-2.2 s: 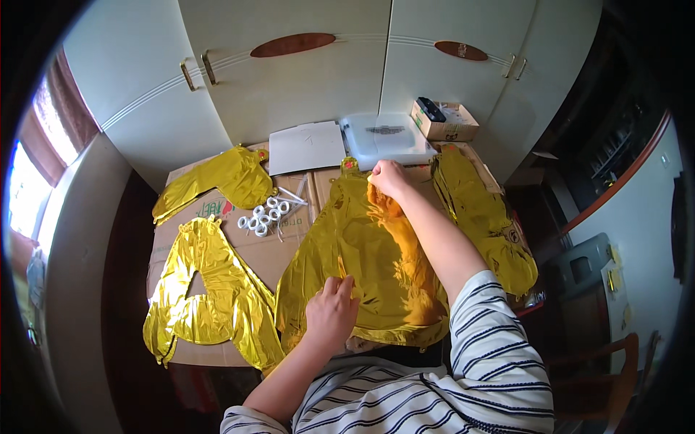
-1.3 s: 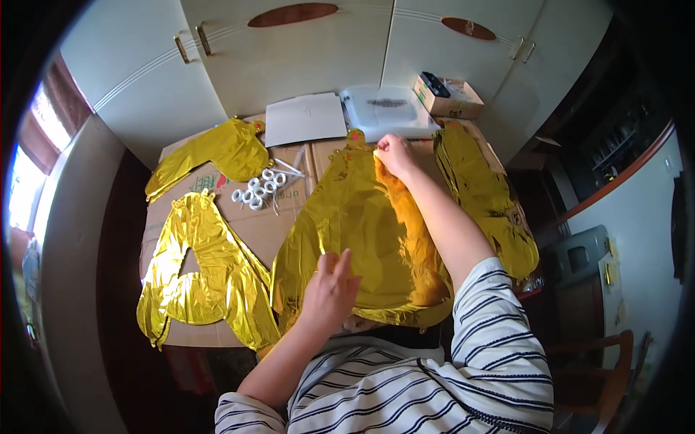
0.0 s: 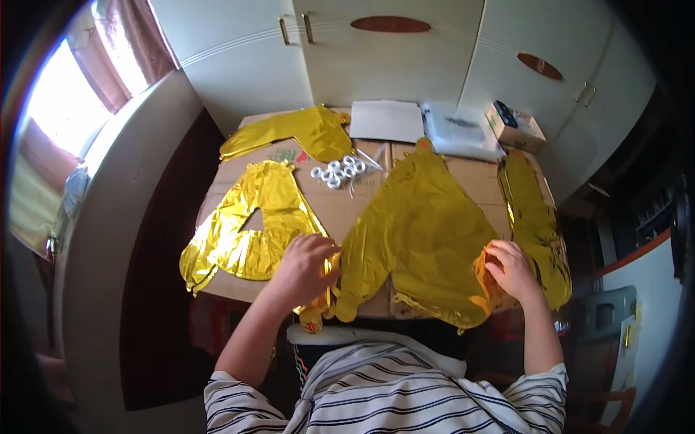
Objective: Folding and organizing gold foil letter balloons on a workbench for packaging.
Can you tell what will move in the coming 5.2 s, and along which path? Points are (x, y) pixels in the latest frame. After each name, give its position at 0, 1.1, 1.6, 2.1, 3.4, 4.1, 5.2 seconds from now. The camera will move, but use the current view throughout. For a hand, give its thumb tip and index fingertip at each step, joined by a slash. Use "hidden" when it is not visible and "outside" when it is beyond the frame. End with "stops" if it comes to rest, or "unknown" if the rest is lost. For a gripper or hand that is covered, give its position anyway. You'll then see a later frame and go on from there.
gold foil letter L balloon: (295, 127) (294, 123) (295, 122) (296, 121) (292, 120) (290, 124) (121, 150)
left hand: (339, 269)/(336, 248) (331, 117)/(327, 123) (337, 120)/(329, 124) (341, 119)/(326, 126) (328, 121)/(323, 126) (258, 102)/(265, 103) (104, 119)/(115, 113)
right hand: (490, 265)/(491, 250) (352, 122)/(348, 123) (352, 123)/(341, 121) (357, 126)/(349, 125) (342, 129)/(338, 128) (342, 134)/(337, 136) (351, 124)/(338, 120)

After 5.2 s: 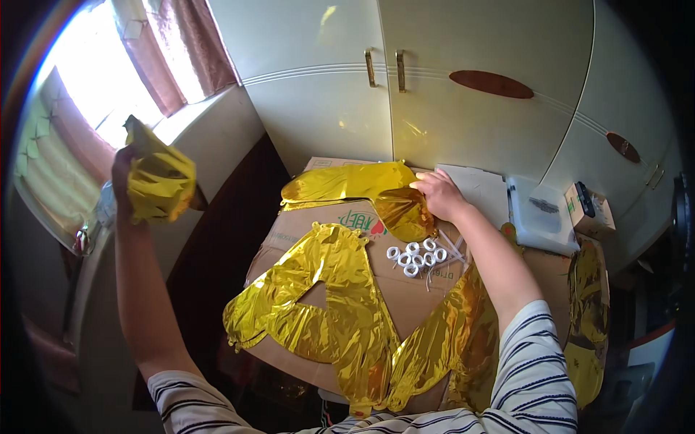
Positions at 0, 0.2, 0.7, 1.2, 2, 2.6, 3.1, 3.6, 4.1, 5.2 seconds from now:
gold foil letter L balloon: (161, 179) (199, 178) (537, 337) (547, 325) (509, 335) (493, 344) (492, 339) stops
left hand: (139, 145)/(152, 139) (153, 128)/(171, 127) (520, 152)/(525, 156) outside (475, 421)/(478, 422) (463, 393)/(476, 373) (462, 391)/(476, 369) (458, 389)/(473, 370) (457, 389)/(473, 370) (455, 376)/(467, 359)
right hand: (427, 192)/(414, 183) (425, 189)/(413, 188) (601, 396)/outside (646, 285)/(626, 267) (531, 258)/(530, 251) (509, 273)/(511, 272) (512, 271)/(520, 267) (509, 273)/(523, 255) (509, 270)/(512, 259) (497, 276)/(499, 267)

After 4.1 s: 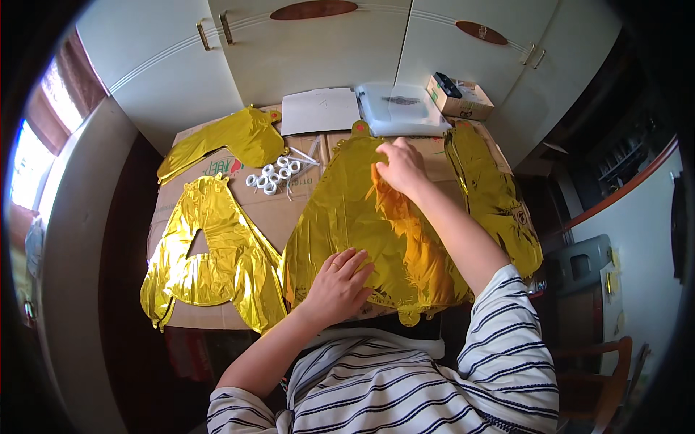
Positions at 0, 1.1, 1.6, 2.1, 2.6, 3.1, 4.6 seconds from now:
gold foil letter L balloon: (382, 231) (380, 234) (400, 232) (399, 239) (397, 235) (392, 234) (391, 236)
left hand: (367, 290)/(372, 264) (356, 275)/(359, 254) (375, 260)/(377, 242) (365, 262)/(373, 242) (367, 264)/(374, 244) (362, 263)/(376, 243) (361, 259)/(375, 244)
right hand: (380, 164)/(381, 154) (371, 173)/(371, 165) (468, 257)/(476, 261) (446, 302)/(435, 304) (432, 291)/(435, 286) (382, 309)/(389, 289) (407, 279)/(408, 262)

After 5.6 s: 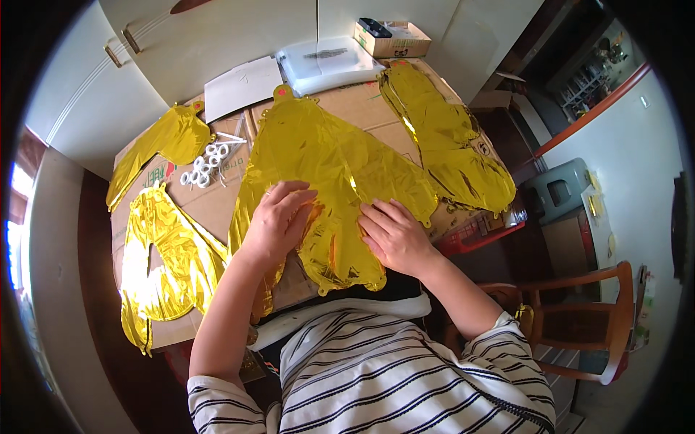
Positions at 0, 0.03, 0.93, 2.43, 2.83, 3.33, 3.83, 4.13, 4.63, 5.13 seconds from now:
left hand: (312, 215)/(321, 199) (313, 212)/(322, 196) (349, 229)/(362, 207) (349, 227)/(362, 207) (349, 227)/(361, 206) (351, 228)/(363, 208) (352, 229)/(363, 207) (351, 229)/(363, 208) (345, 219)/(352, 204) (324, 159)/(334, 142)
right hand: (366, 239)/(364, 220) (366, 240)/(364, 220) (380, 257)/(372, 241) (401, 270)/(394, 264) (369, 154)/(389, 147) (372, 138)/(382, 137) (331, 160)/(331, 160) (350, 162)/(344, 157) (343, 173)/(338, 161) (340, 174)/(334, 163)

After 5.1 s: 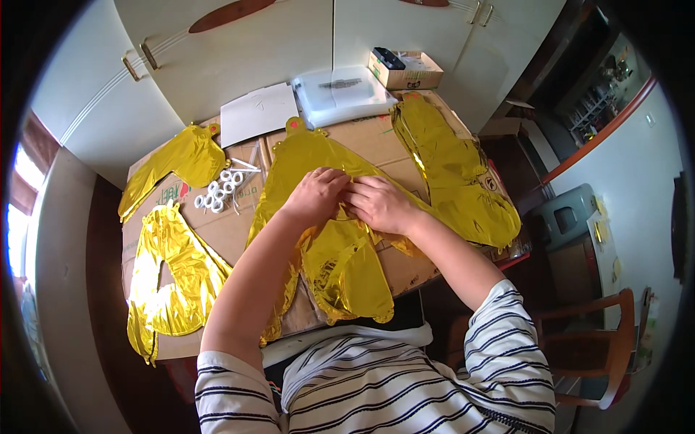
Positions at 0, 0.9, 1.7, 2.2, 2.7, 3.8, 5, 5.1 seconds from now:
left hand: (336, 192)/(347, 176) (339, 191)/(347, 178) (339, 190)/(348, 176) (339, 190)/(349, 177) (340, 188)/(345, 179) (340, 190)/(346, 181) (259, 322)/(232, 307) (259, 310)/(228, 294)
right hand: (351, 208)/(346, 197) (374, 224)/(363, 216) (379, 227)/(363, 218) (379, 226)/(362, 216) (373, 234)/(362, 215) (371, 223)/(363, 209) (387, 213)/(381, 202) (379, 210)/(373, 199)

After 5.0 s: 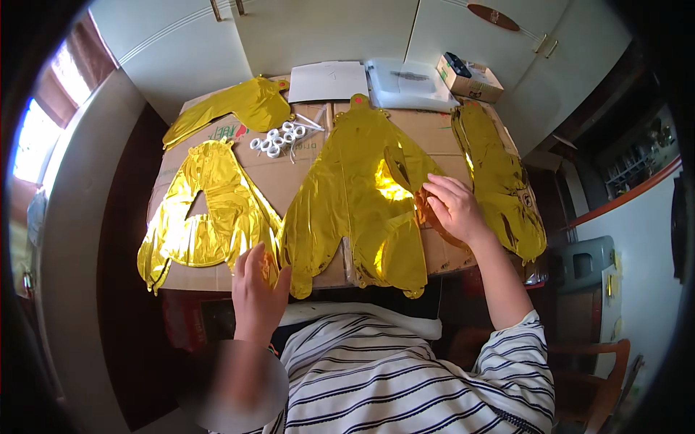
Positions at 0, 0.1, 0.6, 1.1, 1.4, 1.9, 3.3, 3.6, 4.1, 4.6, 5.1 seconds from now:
gold foil letter A balloon: (337, 184) (337, 184) (343, 184) (356, 182) (358, 186) (366, 189) (374, 181) (376, 182) (379, 185) (381, 187) (387, 195)
left hand: (286, 270)/(263, 247) (288, 258)/(262, 234) (300, 243)/(278, 236) (293, 233)/(280, 216) (303, 225)/(287, 193) (329, 225)/(314, 189) (379, 251)/(385, 212) (380, 255)/(387, 215) (369, 240)/(376, 211) (371, 245)/(378, 222) (377, 255)/(385, 233)
right hand: (432, 198)/(429, 186) (426, 193)/(422, 182) (433, 190)/(438, 177) (462, 213)/(470, 211) (456, 203)/(463, 203) (391, 244)/(390, 227) (400, 218)/(397, 203) (395, 227)/(397, 205) (395, 233)/(398, 208) (415, 261)/(406, 243) (416, 279)/(410, 265)

